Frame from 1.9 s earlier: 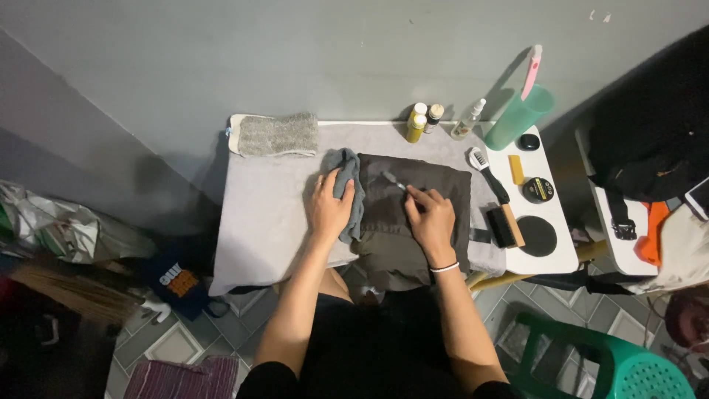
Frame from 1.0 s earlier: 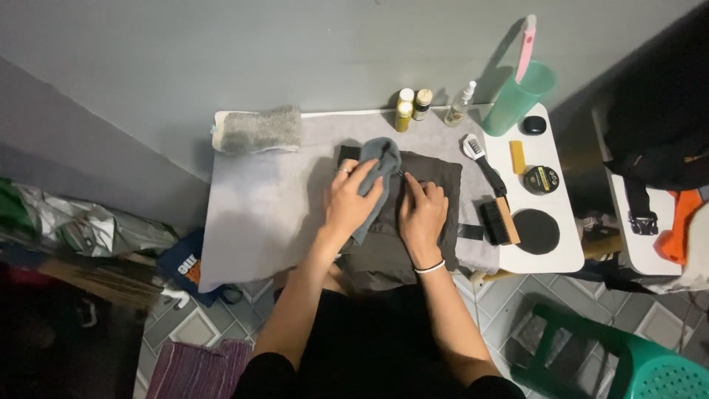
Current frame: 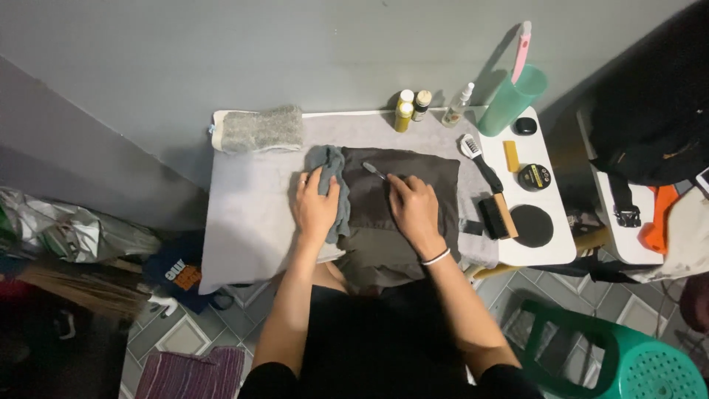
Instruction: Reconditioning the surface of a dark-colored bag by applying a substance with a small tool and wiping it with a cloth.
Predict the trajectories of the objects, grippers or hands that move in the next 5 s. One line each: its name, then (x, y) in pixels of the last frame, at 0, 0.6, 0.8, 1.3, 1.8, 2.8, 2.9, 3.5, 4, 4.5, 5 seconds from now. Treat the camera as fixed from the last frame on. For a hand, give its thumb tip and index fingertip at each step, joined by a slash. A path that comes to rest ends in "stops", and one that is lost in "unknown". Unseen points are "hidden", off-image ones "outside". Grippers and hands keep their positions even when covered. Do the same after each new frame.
small grey toothbrush: (383, 177) (363, 178) (369, 188) (375, 179) (386, 188) (393, 182) (393, 183) (383, 187) (390, 185) stops
right hand: (396, 187)/(390, 179) (373, 190)/(368, 182) (379, 199)/(374, 190) (383, 193)/(379, 183) (395, 198)/(390, 188) (399, 196)/(396, 187) (400, 196)/(396, 187) (392, 200)/(387, 190) (398, 197)/(395, 187) stops

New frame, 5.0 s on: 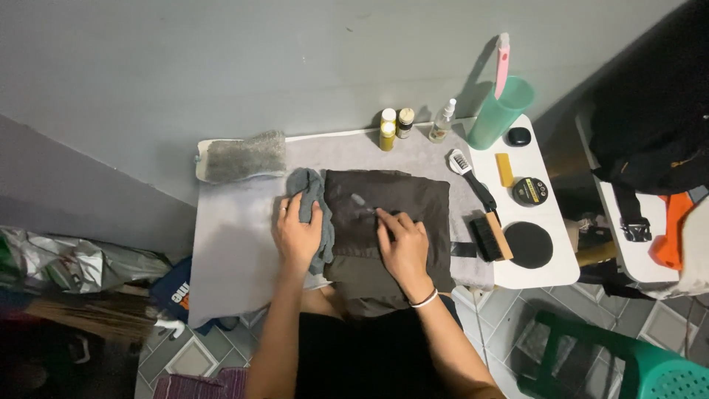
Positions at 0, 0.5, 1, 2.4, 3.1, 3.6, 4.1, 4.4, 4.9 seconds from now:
small grey toothbrush: (372, 209) (367, 213) (362, 216) (376, 205) hidden hidden (538, 94) (542, 115) (529, 112)
right hand: (382, 223)/(377, 214) (376, 225)/(371, 216) (373, 225)/(367, 219) (387, 228)/(378, 211) (531, 88)/(523, 96) (567, 95)/(544, 92) (565, 111)/(560, 112) (558, 131)/(549, 122) (545, 127)/(535, 122)

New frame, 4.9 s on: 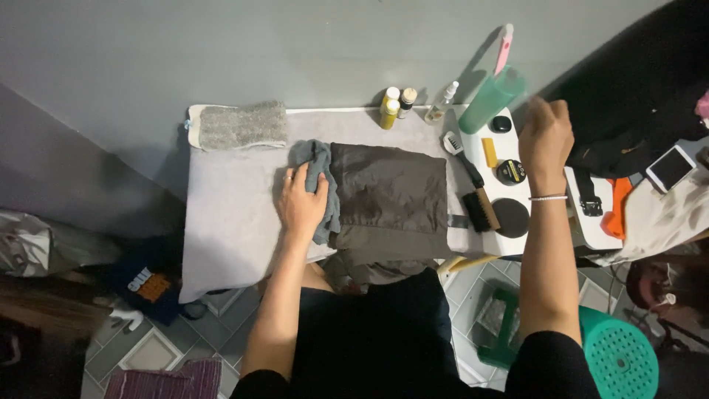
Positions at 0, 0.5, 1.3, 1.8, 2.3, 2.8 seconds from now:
small grey toothbrush: (524, 98) (412, 177) (395, 185) (375, 194) (383, 175) (378, 179)
right hand: (538, 111)/(528, 106) (422, 187)/(417, 180) (407, 196)/(403, 190) (386, 200)/(383, 195) (396, 182)/(392, 175) (390, 187)/(386, 181)

